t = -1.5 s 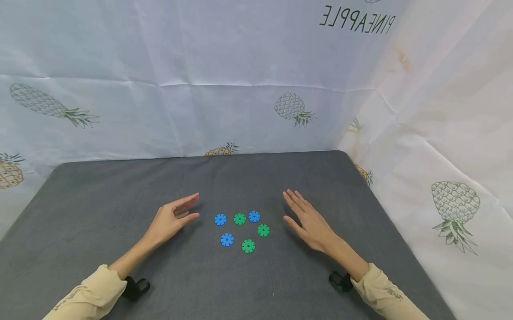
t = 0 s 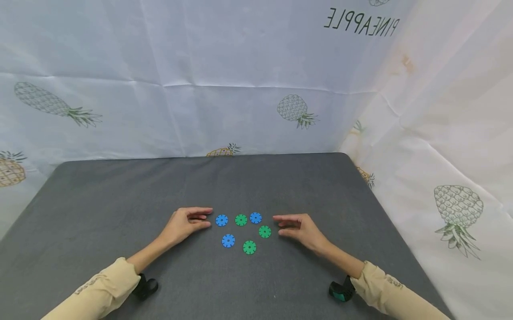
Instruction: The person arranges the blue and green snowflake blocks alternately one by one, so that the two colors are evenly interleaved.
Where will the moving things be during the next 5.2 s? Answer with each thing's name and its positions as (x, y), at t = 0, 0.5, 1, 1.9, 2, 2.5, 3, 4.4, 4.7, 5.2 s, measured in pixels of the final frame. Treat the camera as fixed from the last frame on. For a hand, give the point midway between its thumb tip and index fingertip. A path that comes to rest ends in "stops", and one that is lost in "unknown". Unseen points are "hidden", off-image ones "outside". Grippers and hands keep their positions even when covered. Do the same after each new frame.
blue snowflake block: (221, 220) (221, 220) (221, 220) (223, 220) (223, 220) (216, 220) (217, 221) (216, 223) (216, 219) (212, 211)
left hand: (208, 220) (211, 219) (212, 221) (221, 222) (221, 222) (214, 221) (215, 222) (214, 225) (213, 222) (208, 214)
right hand: (275, 229) (270, 235) (268, 234) stops

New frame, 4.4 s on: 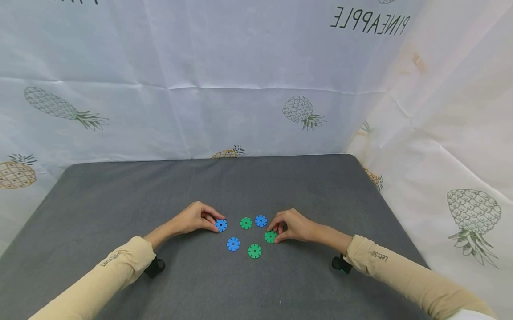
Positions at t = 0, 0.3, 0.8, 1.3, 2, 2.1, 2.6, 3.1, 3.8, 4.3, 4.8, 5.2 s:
blue snowflake block: (221, 226) (221, 222) (217, 213) (214, 209) (212, 196) (211, 194) (209, 189) (212, 188) stops
left hand: (219, 228) (218, 225) (213, 216) (212, 211) (208, 199) (208, 197) (206, 189) stops

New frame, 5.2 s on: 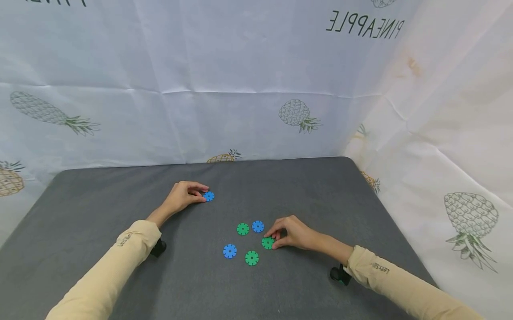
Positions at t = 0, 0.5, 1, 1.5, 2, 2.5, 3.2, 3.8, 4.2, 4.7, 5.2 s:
green snowflake block: (268, 243) (268, 243) (268, 243) (268, 243) (268, 242) (270, 232) (267, 223) (261, 212) (257, 204) (251, 199) (245, 194)
right hand: (268, 246) (268, 246) (268, 247) (268, 247) (269, 247) (271, 236) (270, 227) (264, 215) (259, 208) (253, 201) (247, 195)

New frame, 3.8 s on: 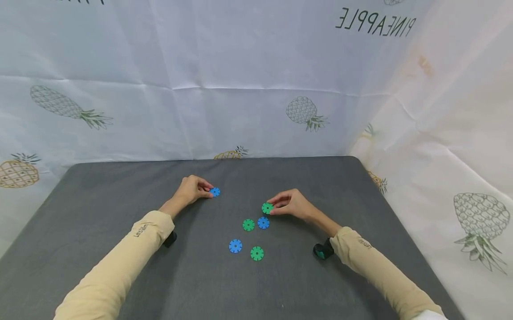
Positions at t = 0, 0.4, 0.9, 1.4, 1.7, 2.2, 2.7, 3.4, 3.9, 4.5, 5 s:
green snowflake block: (267, 208) (263, 201) (257, 195) (251, 190) (247, 189) (241, 188) (235, 188) (228, 187) stops
right hand: (270, 211) (265, 204) (259, 198) (253, 192) (250, 190) (242, 189) (235, 188) (227, 189) stops

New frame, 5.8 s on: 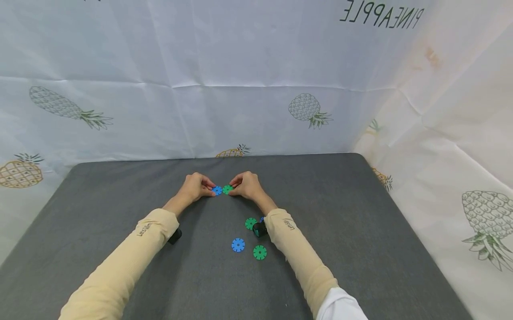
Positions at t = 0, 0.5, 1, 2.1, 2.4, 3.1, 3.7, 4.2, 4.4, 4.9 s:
right hand: (227, 191) (236, 185) (249, 192) (268, 211) (271, 215) (276, 223) (276, 220) (273, 224) (270, 225) (268, 223)

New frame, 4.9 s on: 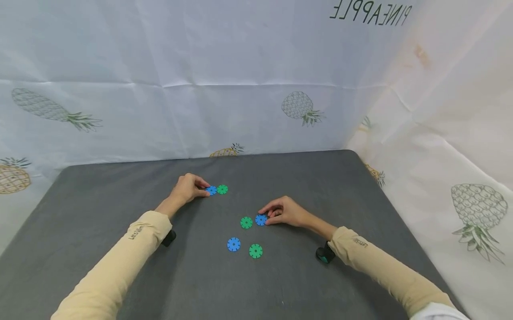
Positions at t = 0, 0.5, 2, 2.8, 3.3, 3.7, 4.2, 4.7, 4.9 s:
blue snowflake block: (261, 220) (261, 219) (265, 186) (261, 185) (256, 185) (251, 185) (243, 186) (237, 189) (236, 189)
right hand: (262, 221) (260, 220) (268, 187) (263, 185) (257, 186) (251, 186) (243, 187) (236, 189) (235, 188)

